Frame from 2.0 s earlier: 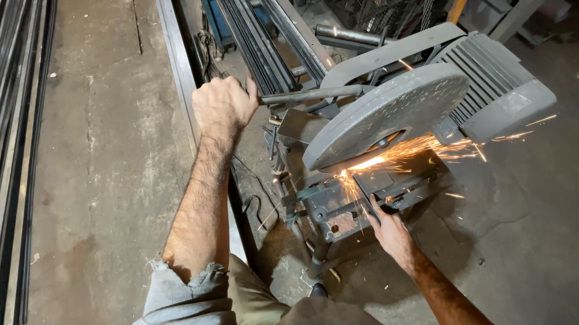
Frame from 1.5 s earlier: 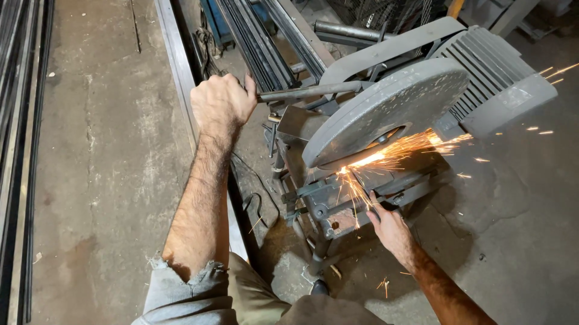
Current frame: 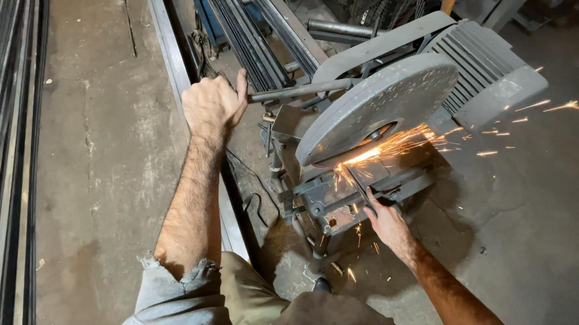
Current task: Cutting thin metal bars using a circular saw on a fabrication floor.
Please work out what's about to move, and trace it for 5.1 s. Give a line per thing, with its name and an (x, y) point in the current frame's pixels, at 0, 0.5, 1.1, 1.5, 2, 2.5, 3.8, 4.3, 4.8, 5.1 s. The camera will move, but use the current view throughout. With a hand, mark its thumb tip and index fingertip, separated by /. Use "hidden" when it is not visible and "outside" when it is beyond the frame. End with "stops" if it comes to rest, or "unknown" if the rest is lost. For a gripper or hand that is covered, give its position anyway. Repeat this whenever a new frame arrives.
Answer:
left hand: (243, 72)/(222, 103) (245, 73)/(223, 97) (241, 78)/(224, 101) (239, 79)/(222, 96) (239, 78)/(221, 107) (240, 78)/(222, 100) (238, 80)/(219, 102) stops

